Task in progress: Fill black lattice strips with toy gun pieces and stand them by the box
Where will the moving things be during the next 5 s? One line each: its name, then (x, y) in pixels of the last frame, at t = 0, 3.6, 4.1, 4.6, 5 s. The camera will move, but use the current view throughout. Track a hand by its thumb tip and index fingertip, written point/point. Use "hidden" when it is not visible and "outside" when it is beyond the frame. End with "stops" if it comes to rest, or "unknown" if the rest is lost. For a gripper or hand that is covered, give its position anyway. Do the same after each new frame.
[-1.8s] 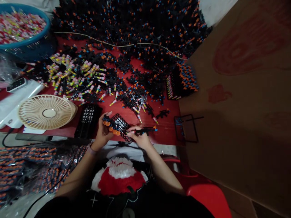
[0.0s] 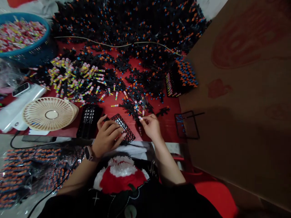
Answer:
black toy gun piece: hidden (140, 127) (140, 127) (140, 127) (150, 138)

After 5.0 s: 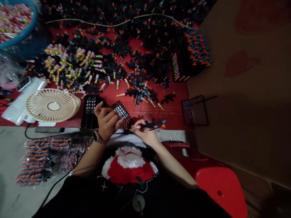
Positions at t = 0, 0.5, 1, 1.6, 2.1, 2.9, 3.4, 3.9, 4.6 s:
black lattice strip: (121, 114) (119, 113) (115, 112) (116, 111) (118, 111) (121, 112) (119, 107) (118, 106) (120, 103)
black toy gun piece: (152, 125) (125, 125) hidden hidden hidden hidden hidden hidden hidden
black toy gun piece: (131, 93) (131, 93) (131, 93) (142, 111) (125, 123) hidden hidden hidden hidden
right hand: (131, 128)/(135, 127) (125, 126)/(120, 124) (121, 107)/(117, 101) (127, 118)/(129, 114) (125, 128)/(120, 126) (143, 88)/(141, 90) (125, 122)/(125, 122) (128, 121)/(128, 120) unknown

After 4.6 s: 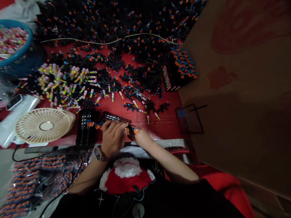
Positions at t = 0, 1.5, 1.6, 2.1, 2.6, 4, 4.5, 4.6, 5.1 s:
black lattice strip: (116, 119) (122, 136) (121, 137) (122, 136) (120, 137) (122, 139) (125, 135) (125, 135) (123, 133)
black toy gun piece: hidden (130, 109) (130, 109) (126, 115) (120, 122) hidden hidden hidden hidden
black toy gun piece: hidden hidden hidden hidden hidden (137, 98) (137, 98) (136, 102) (126, 129)
left hand: (125, 130)/(129, 125) (109, 121)/(111, 113) (110, 121)/(112, 113) (110, 120)/(112, 113) (110, 118)/(112, 112) (117, 119)/(115, 109) (115, 121)/(119, 112) stops

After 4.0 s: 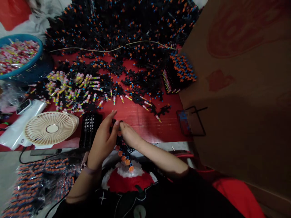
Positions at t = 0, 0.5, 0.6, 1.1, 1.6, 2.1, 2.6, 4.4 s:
black toy gun piece: (139, 102) (139, 102) (138, 105) (128, 132) hidden hidden hidden hidden
black toy gun piece: hidden hidden hidden (137, 102) (137, 102) (136, 133) hidden hidden
left hand: (119, 121)/(117, 111) (117, 123)/(121, 115) (118, 123)/(122, 115) (118, 122)/(121, 115) (117, 124)/(121, 118) (118, 124)/(121, 116) (127, 130)/(129, 120) (125, 131)/(128, 124)

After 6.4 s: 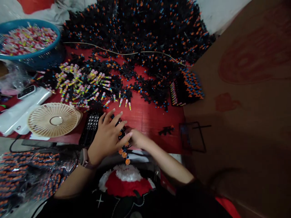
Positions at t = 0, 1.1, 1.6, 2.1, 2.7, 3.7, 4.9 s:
black lattice strip: (123, 132) (130, 134) (135, 136) (129, 133) (135, 137) (132, 133) (128, 129)
black toy gun piece: hidden (139, 121) (147, 134) hidden hidden hidden hidden
black toy gun piece: hidden (141, 119) (144, 121) (144, 121) (141, 128) hidden hidden
black toy gun piece: hidden (144, 116) (153, 122) (153, 122) (153, 122) (153, 122) hidden
left hand: (129, 133)/(127, 124) (130, 129)/(129, 120) (131, 132)/(133, 129) (133, 132)/(135, 128) (137, 137)/(135, 128) (136, 141)/(137, 138) (135, 144)/(135, 141)
right hand: (124, 137)/(123, 138) (149, 128)/(146, 124) (140, 133)/(140, 133) (127, 140)/(124, 137) (145, 132)/(143, 133) (136, 135)/(135, 133) (131, 142)/(127, 142)

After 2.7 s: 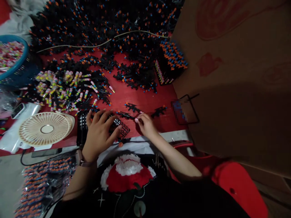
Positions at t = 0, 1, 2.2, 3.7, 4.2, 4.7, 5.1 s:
black lattice strip: (120, 127) (116, 124) (111, 121) (119, 126) (121, 134) stops
black toy gun piece: hidden hidden hidden (134, 110) (137, 110) (117, 116) hidden
left hand: (121, 126)/(119, 118) (121, 130)/(124, 127) (120, 133)/(121, 130) (109, 116)/(108, 106) (112, 124)/(112, 112) (115, 124)/(110, 104) (112, 117)/(113, 111)
right hand: (136, 120)/(135, 121) (128, 125)/(127, 123) (124, 132)/(120, 133) (139, 121)/(138, 114) (129, 117)/(131, 112) (120, 120)/(115, 116) (124, 101)/(121, 100)

